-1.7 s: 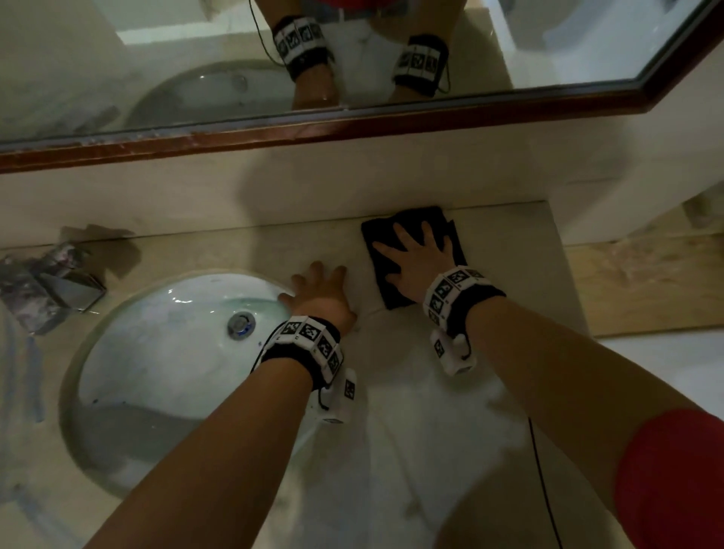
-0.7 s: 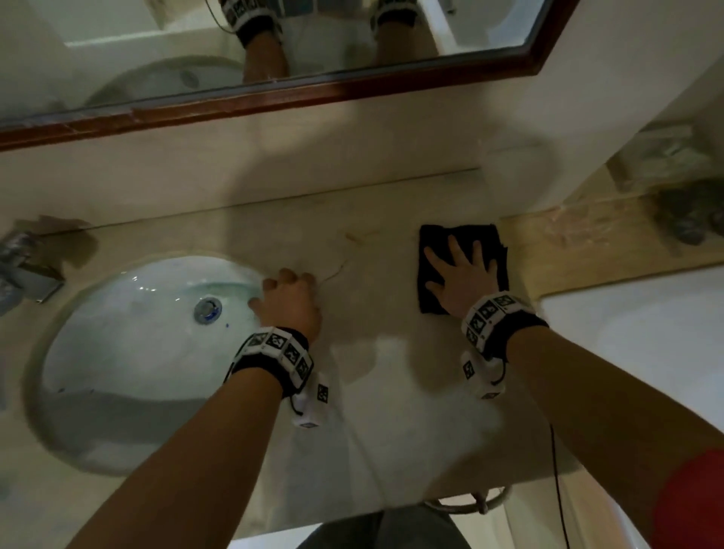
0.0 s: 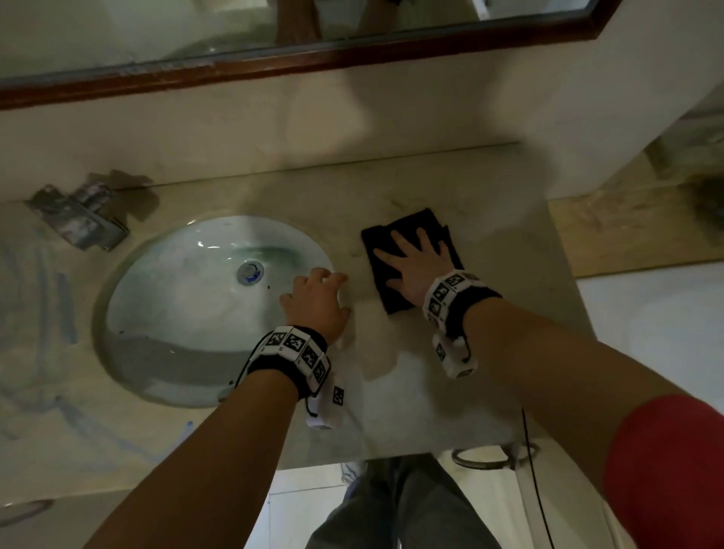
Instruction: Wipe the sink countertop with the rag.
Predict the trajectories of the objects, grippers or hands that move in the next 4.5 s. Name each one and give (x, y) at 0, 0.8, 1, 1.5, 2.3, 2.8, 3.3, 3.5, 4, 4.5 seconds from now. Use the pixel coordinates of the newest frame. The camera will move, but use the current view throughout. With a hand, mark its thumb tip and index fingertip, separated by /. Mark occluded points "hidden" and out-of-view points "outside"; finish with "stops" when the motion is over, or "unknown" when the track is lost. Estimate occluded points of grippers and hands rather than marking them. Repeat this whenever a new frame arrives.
black folded rag: (412, 259) (551, 294) (563, 318) (565, 323) (534, 250) (522, 228) (387, 315) (377, 353) (554, 391) (347, 416)
left hand: (348, 306)/(344, 275) (390, 325)/(385, 306) (398, 338)/(391, 309) (402, 343)/(392, 309) (405, 326)/(387, 296) (405, 325)/(385, 292) (347, 377)/(338, 351) (334, 409)/(325, 377) (334, 433)/(333, 406) (282, 456)/(281, 416)
right hand: (385, 282)/(376, 249) (533, 306)/(531, 270) (534, 329)/(533, 290) (534, 336)/(528, 297) (521, 263)/(524, 232) (493, 245)/(491, 215) (366, 343)/(352, 308) (358, 383)/(343, 347) (515, 399)/(523, 360) (313, 444)/(314, 397)

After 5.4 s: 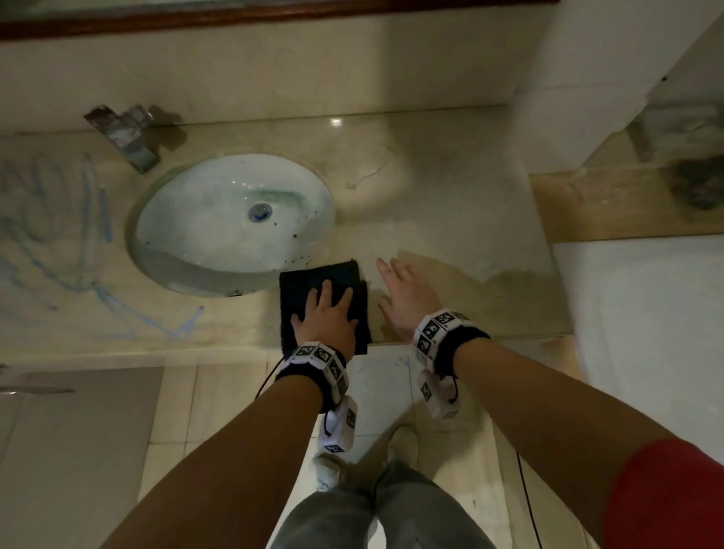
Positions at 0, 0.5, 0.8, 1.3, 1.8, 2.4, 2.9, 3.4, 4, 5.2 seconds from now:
black folded rag: (324, 308) (267, 317) (200, 324) (161, 327) (168, 320) (178, 320) (171, 321) (192, 322) (214, 322) (94, 325)
left hand: (355, 317)/(348, 285) (295, 325)/(291, 294) (225, 332)/(222, 300) (189, 336)/(182, 304) (197, 318)/(181, 291) (203, 323)/(193, 294) (191, 328)/(182, 300) (204, 335)/(200, 304) (228, 337)/(224, 308) (106, 344)/(113, 320)
right hand: (380, 294)/(381, 255) (323, 312)/(325, 274) (267, 329)/(288, 285) (261, 333)/(288, 286) (260, 329)/(289, 288) (261, 328)/(290, 286) (259, 332)/(286, 282) (260, 334)/(284, 281) (264, 331)/(285, 282) (177, 339)/(190, 325)

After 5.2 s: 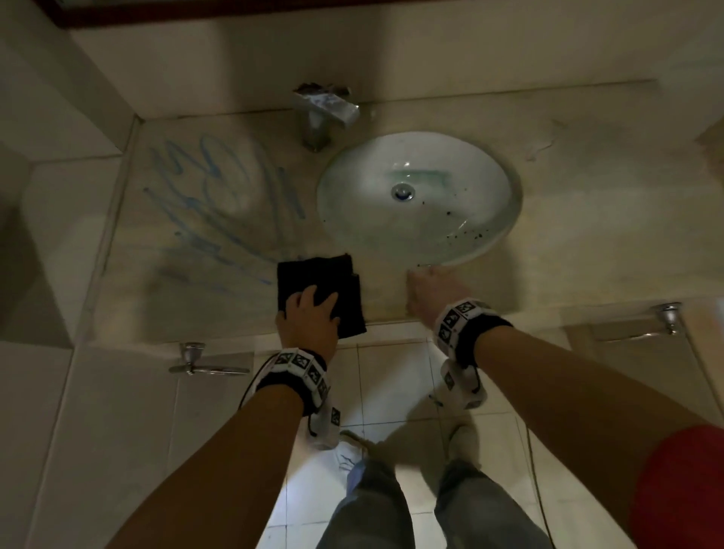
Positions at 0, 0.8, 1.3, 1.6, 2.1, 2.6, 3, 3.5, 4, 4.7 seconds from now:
black folded rag: (320, 297) (346, 300) (308, 303) (362, 292) (306, 277) (335, 279) (323, 298) (363, 295) (348, 291) (248, 311)
left hand: (337, 314)/(333, 291) (348, 328)/(358, 302) (325, 322)/(319, 302) (381, 311)/(377, 290) (325, 289)/(318, 270) (351, 294)/(347, 272) (344, 309)/(337, 288) (385, 313)/(382, 290) (362, 307)/(362, 285) (265, 324)/(258, 305)
right hand: (409, 306)/(417, 293) (403, 307)/(407, 277) (401, 306)/(408, 275) (402, 305)/(406, 275) (400, 306)/(407, 272) (400, 306)/(407, 271) (400, 306)/(406, 271) (403, 299)/(406, 268) (400, 306)/(407, 271) (324, 288)/(326, 258)

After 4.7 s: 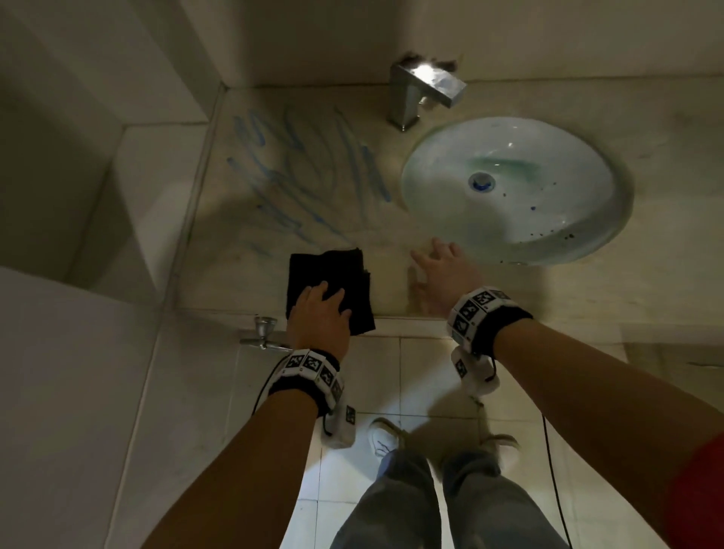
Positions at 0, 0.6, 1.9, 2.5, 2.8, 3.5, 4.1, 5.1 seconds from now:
black folded rag: (329, 292) (298, 266) (348, 281) (342, 255) (328, 276) (303, 270) (270, 273) (268, 258)
left hand: (346, 308)/(338, 288) (314, 273)/(308, 256) (364, 295)/(362, 272) (360, 268)/(357, 247) (347, 288)/(343, 267) (319, 280)/(315, 259) (287, 278)/(276, 258) (284, 268)/(281, 246)
right hand: (413, 277)/(414, 245) (400, 283)/(404, 246) (399, 283)/(400, 245) (397, 287)/(399, 246) (400, 283)/(402, 249) (364, 258)/(364, 220) (366, 250)/(364, 218) (364, 250)/(357, 212)

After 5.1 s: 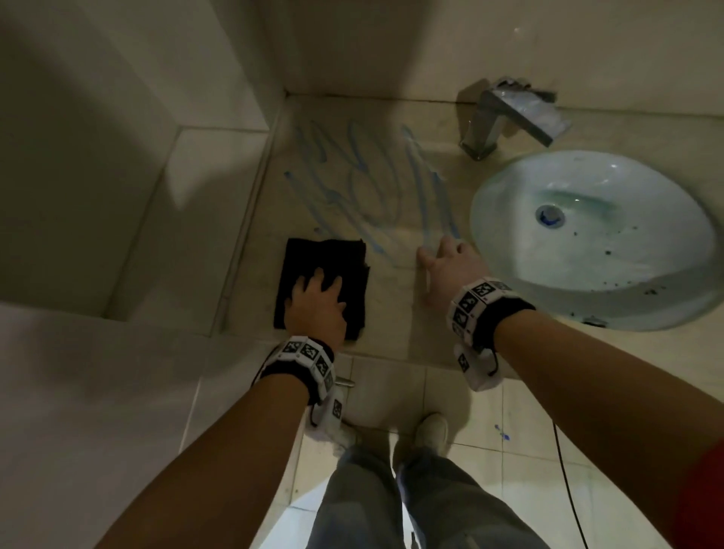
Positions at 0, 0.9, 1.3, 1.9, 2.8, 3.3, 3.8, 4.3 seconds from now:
black folded rag: (322, 288) (291, 294) (275, 292) (281, 273) (279, 239) (295, 307) (277, 265) (290, 296)
left hand: (339, 301)/(335, 275) (308, 308)/(305, 283) (291, 308)/(288, 283) (298, 294)/(296, 270) (297, 256)/(292, 231) (312, 325)/(307, 296) (296, 282)/(292, 257) (306, 312)/(302, 284)
right hand: (427, 290)/(421, 246) (394, 279)/(395, 238) (382, 279)/(380, 238) stops

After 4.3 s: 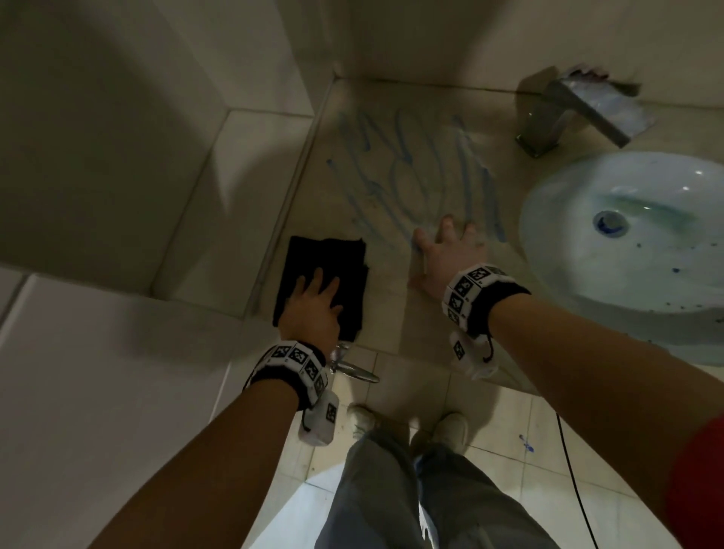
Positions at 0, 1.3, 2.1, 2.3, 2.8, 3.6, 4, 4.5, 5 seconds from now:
black folded rag: (321, 286) (331, 203) (348, 203) (348, 193) (348, 195) (344, 198) (346, 171) (357, 124) (364, 159)
left hand: (336, 304)/(335, 276) (349, 213)/(345, 186) (364, 215)/(360, 188) (365, 204)/(362, 177) (364, 207)/(360, 180) (360, 207)/(357, 181) (361, 180)/(358, 153) (374, 135)/(369, 112) (379, 170)/(376, 145)
right hand: (410, 279)/(418, 230) (433, 222)/(451, 180) (433, 220)/(451, 179) (435, 220)/(453, 176) (432, 221)/(452, 175) (432, 222)/(452, 179) (445, 184)/(463, 148) (450, 186)/(468, 142) (449, 185)/(468, 140)

